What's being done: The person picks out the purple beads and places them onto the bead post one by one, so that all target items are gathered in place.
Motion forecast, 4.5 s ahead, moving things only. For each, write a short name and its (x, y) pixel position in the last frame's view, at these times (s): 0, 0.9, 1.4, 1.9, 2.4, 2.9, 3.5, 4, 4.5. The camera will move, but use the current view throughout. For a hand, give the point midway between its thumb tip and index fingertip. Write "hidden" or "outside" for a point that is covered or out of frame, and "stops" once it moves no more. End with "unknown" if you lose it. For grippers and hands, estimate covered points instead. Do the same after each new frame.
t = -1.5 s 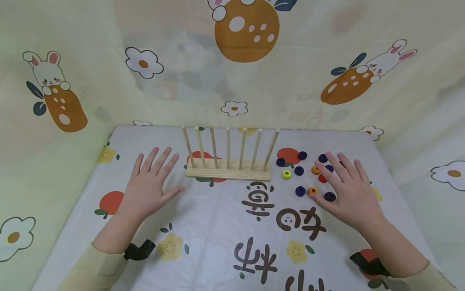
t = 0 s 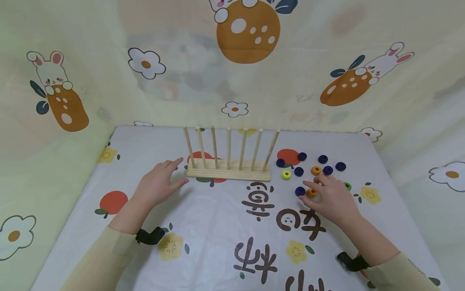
purple bead: (300, 192) (300, 192) (299, 192) (301, 187) (299, 178) (295, 168) (295, 153) (289, 131) (283, 129)
right hand: (308, 190) (308, 192) (306, 191) (308, 187) (307, 178) (303, 169) (302, 155) (296, 134) (291, 132)

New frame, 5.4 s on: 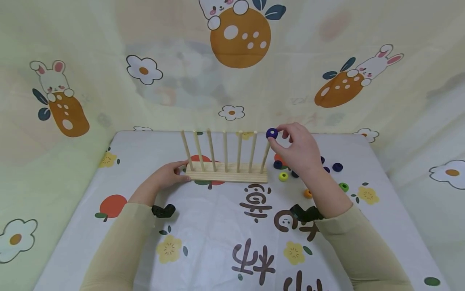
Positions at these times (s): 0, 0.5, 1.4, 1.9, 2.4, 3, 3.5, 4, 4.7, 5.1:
purple bead: (272, 133) (267, 145) (261, 171) stops
purple bead: (326, 198) (326, 198) (326, 198) (326, 198) (326, 198) (326, 198) (326, 198) (327, 195) (323, 184) (313, 176)
right hand: (279, 136) (279, 135) (286, 142) (304, 156) (325, 181) (333, 198) (332, 201) (332, 199) (328, 188) (318, 180)

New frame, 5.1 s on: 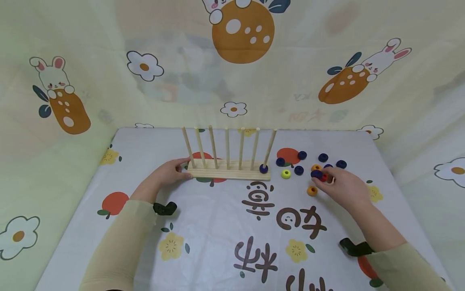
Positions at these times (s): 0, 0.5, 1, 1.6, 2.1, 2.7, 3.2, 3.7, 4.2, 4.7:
purple bead: (317, 175) (304, 165) (295, 156) (293, 138) (286, 127) (279, 128) (275, 129) (275, 131) (276, 131) (264, 166)
right hand: (322, 178) (310, 168) (301, 159) (299, 142) (292, 130) (285, 131) (281, 132) stops

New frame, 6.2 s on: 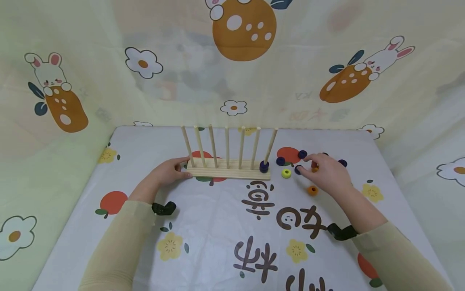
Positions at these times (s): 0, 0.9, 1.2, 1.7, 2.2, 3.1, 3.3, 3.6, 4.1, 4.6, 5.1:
purple bead: (299, 170) (299, 169) (299, 169) (301, 166) (299, 163) (296, 151) (295, 148) (290, 142) (285, 128) (279, 127) (275, 127)
right hand: (307, 165) (305, 169) (304, 169) (305, 167) (305, 164) (302, 153) (300, 150) (296, 144) (291, 130) (287, 129) (281, 129)

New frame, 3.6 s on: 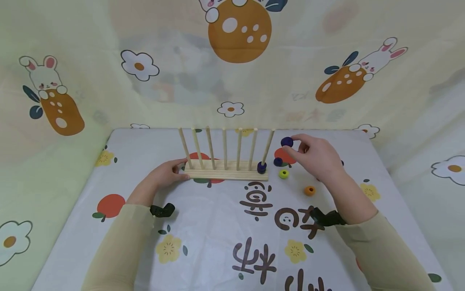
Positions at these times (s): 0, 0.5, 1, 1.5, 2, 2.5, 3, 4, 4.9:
purple bead: (287, 142) (282, 128) (276, 128) (272, 128) (272, 131) (268, 146) (263, 162) stops
right hand: (293, 144) (287, 131) (283, 130) (278, 130) (277, 132) (277, 132) (277, 133) (285, 149) (283, 158)

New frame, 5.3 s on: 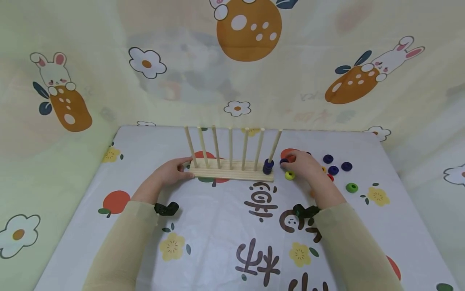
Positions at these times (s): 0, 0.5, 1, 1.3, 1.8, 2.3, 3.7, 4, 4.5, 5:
purple bead: (283, 162) (284, 161) (287, 159) (291, 156) (294, 153) (293, 148) (282, 129) stops
right hand: (290, 160) (290, 162) (293, 159) (298, 157) (299, 156) (299, 150) (287, 130) stops

